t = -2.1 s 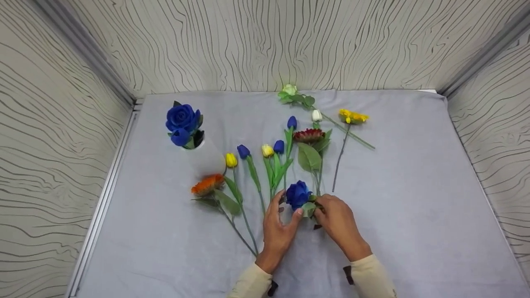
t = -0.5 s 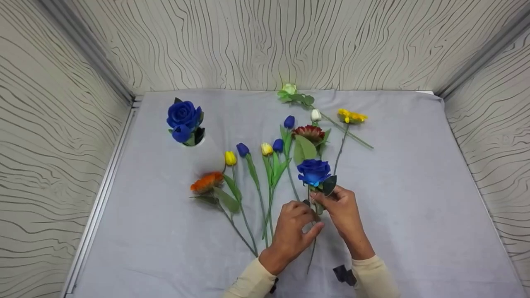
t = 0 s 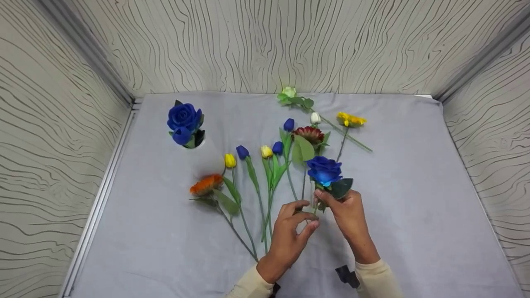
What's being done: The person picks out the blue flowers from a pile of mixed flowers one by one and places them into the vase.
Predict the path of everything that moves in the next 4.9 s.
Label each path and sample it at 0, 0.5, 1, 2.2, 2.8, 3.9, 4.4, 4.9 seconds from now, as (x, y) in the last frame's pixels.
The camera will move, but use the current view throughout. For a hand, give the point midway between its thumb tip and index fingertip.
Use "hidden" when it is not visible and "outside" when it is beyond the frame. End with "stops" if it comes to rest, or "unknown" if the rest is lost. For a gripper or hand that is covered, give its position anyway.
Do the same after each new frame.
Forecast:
blue rose: (326, 177) (335, 176) (338, 175) (341, 164) (329, 148) (279, 105) (251, 102) (224, 112)
left hand: (325, 228) (319, 221) (313, 216) (300, 216) (278, 205) (208, 175) (201, 155) (202, 144)
right hand: (323, 197) (330, 194) (330, 192) (330, 179) (318, 165) (275, 124) (256, 127) (232, 125)

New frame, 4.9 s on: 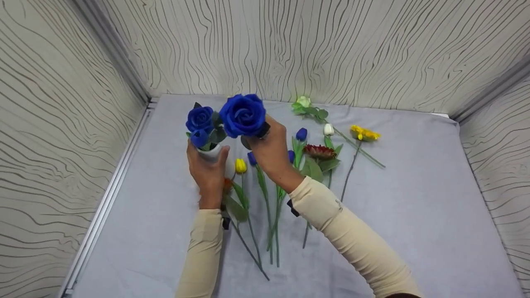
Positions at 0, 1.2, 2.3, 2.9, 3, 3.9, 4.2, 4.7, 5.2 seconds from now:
blue rose: (243, 118) (216, 124) stops
blue tulip: (281, 195) (281, 195) (281, 195) (281, 195) (281, 195) (281, 195) (281, 195) (281, 195) (293, 175)
left hand: (216, 148) (216, 150) (216, 150) (216, 150) (216, 151) (230, 183) (246, 187) (277, 200) (283, 215)
right hand: (250, 132) (233, 143) (222, 138) (227, 144) (229, 144) (275, 153) (290, 159) (299, 174) (292, 179)

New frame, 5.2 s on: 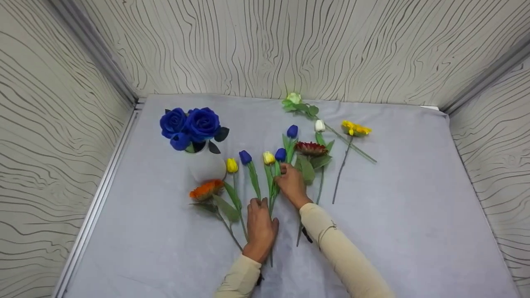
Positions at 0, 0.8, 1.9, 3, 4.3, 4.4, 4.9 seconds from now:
blue tulip: (277, 178) (277, 176) (275, 162) (269, 143) (258, 119) (257, 117) (246, 122)
left hand: (276, 213) (273, 218) (268, 210) (258, 197) (207, 170) (206, 167) (205, 157)
right hand: (284, 177) (284, 179) (282, 167) (277, 147) (268, 127) (268, 128) (259, 134)

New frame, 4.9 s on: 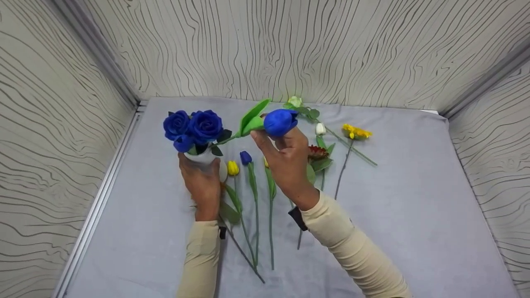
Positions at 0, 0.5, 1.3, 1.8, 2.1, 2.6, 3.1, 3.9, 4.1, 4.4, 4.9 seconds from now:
blue tulip: (256, 123) (241, 125) (203, 128) (199, 123) (201, 124) (206, 125) (200, 133) (190, 154) (190, 151) stops
right hand: (262, 136) (243, 140) (210, 139) (207, 137) (208, 137) (212, 139) (207, 144) (199, 158) (204, 158) (207, 160) (203, 160)

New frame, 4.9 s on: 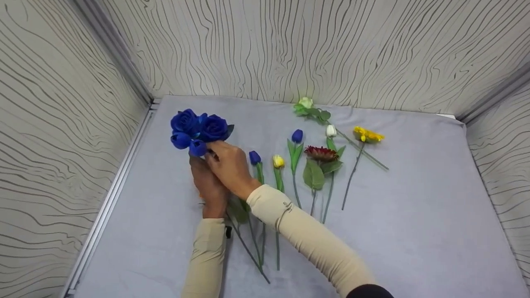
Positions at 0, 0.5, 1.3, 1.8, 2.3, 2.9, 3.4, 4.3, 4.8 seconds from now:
blue tulip: (259, 171) (259, 171) (259, 171) (259, 171) (260, 178) (264, 162) (261, 147) (271, 135) (273, 133)
left hand: (214, 157) (217, 157) (239, 190) (270, 214) (272, 222) (273, 212) (268, 200) (261, 194) (249, 187)
right hand: (212, 158) (224, 161) (256, 162) (267, 180) (268, 193) (272, 180) (267, 164) (275, 143) (279, 141)

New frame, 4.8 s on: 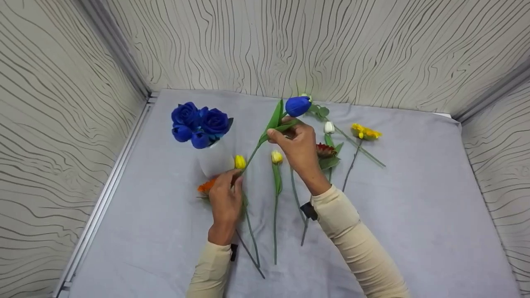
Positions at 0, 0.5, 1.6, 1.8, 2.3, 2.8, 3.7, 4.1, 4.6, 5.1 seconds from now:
blue tulip: (276, 126) (281, 121) (290, 111) (289, 113) (275, 125) (251, 118) (228, 131) (233, 130) (234, 135) (225, 139)
left hand: (248, 181) (238, 177) (214, 154) (214, 151) stops
right hand: (279, 135) (284, 129) (285, 120) (282, 122) (266, 131) (239, 127) (222, 139) (225, 138) (227, 143) (224, 146)

